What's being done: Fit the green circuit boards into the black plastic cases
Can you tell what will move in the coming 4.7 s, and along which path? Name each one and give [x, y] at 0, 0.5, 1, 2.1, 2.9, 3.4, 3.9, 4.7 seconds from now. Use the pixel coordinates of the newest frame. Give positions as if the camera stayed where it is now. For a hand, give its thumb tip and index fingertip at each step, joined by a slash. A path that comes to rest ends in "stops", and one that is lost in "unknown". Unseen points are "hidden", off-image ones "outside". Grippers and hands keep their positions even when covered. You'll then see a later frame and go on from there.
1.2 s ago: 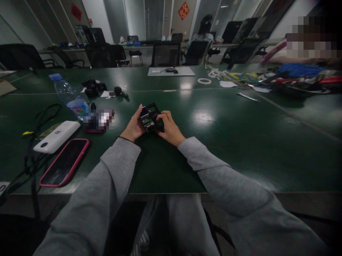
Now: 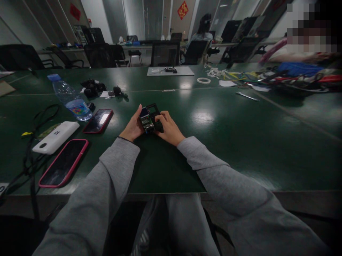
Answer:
green circuit board with small screen: [146, 119] [147, 120] [147, 121] [148, 121] [151, 118] [157, 111] [158, 113] [153, 119]
left hand: [141, 105]/[153, 110] [142, 105]/[152, 109] [143, 105]/[153, 109] [139, 104]/[156, 110] [140, 104]/[152, 111] [155, 114]/[153, 109] [155, 112]/[152, 107] [151, 109]/[151, 104]
right hand: [156, 131]/[155, 121] [156, 131]/[155, 120] [158, 131]/[156, 118] [157, 120]/[160, 111] [160, 118]/[159, 115] [166, 112]/[158, 117] [164, 112]/[156, 117] [158, 115]/[152, 120]

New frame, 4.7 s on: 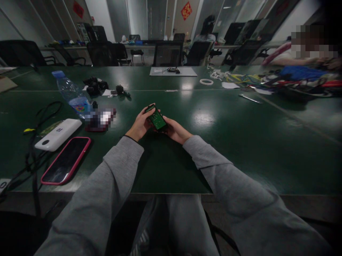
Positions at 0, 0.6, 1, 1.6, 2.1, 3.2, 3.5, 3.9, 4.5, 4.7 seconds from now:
left hand: [156, 109]/[155, 104] [156, 110]/[154, 105] [157, 111]/[157, 104] [158, 113]/[158, 105] [160, 112]/[152, 101] [156, 110]/[156, 110] [156, 110]/[156, 110] [156, 110]/[156, 111] [159, 111]/[156, 106] [158, 112]/[157, 107]
right hand: [162, 115]/[155, 119] [159, 118]/[157, 120] [158, 120]/[158, 119] [158, 125]/[160, 120] [159, 120]/[161, 117] [164, 115]/[162, 115] [163, 115]/[162, 115] [160, 119]/[162, 116] stops

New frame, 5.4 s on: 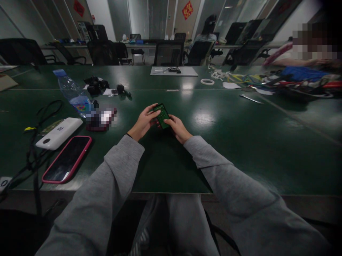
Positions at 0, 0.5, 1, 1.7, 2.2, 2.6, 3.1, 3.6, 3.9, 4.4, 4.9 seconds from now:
black plastic case: [162, 117] [164, 116] [163, 115] [166, 117] [166, 115] [159, 119] [157, 121] [157, 122] [163, 116] stops
left hand: [161, 113]/[159, 104] [165, 121]/[161, 103] [162, 119]/[158, 100] [162, 122]/[161, 102] [156, 106]/[165, 112] [152, 105]/[170, 113] [152, 105]/[166, 110] [148, 104]/[166, 111] [152, 105]/[166, 113] [164, 120]/[162, 113] [164, 118]/[160, 113]
right hand: [163, 120]/[163, 117] [165, 118]/[164, 116] [171, 111]/[164, 114] [172, 111]/[162, 117] [168, 112]/[163, 116] [156, 124]/[161, 116] [160, 120]/[160, 116] [159, 122]/[160, 117] [164, 117]/[167, 111] [168, 114]/[170, 110] [162, 122]/[166, 110]

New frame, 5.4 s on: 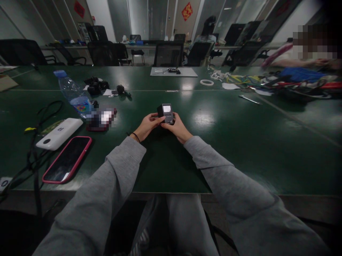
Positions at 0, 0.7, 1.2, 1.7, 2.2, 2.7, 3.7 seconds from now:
black plastic case: [166, 114] [189, 114] [212, 116] [243, 119] [176, 104] [177, 118] [179, 119]
green circuit board with small screen: [168, 114] hidden hidden hidden [153, 121] [157, 124] [156, 123]
left hand: [164, 117]/[161, 114] [157, 111]/[161, 115] [157, 111]/[161, 115] [155, 109]/[162, 114] [143, 105]/[156, 111] [150, 106]/[159, 112] [150, 106]/[158, 111]
right hand: [161, 124]/[167, 113] [185, 121]/[192, 112] unknown

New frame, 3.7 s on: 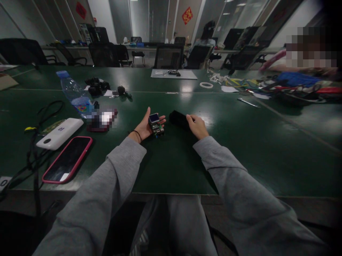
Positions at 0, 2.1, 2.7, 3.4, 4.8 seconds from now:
black plastic case: [180, 120] [180, 120] [179, 122] [181, 121] [267, 132]
green circuit board with small screen: [156, 124] [330, 153] stops
left hand: [151, 107]/[159, 113] [150, 107]/[160, 110] [160, 111]/[165, 114] [119, 142]/[108, 133] [160, 130]/[159, 125]
right hand: [186, 114]/[184, 119] [246, 122]/[252, 111] [188, 119]/[187, 115] [183, 125]/[184, 117] [262, 137]/[273, 125]

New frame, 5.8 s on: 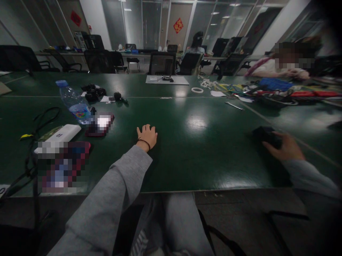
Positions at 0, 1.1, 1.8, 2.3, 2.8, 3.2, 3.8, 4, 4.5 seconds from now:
black plastic case: [267, 137] [159, 121] [164, 122] stops
green circuit board with small screen: hidden [161, 123] [168, 127] stops
left hand: [157, 133]/[156, 128] [158, 117]/[152, 116] [163, 124]/[157, 116] stops
right hand: [259, 137]/[269, 133] [160, 124]/[165, 116] [164, 122]/[164, 119] [163, 126]/[163, 117] stops

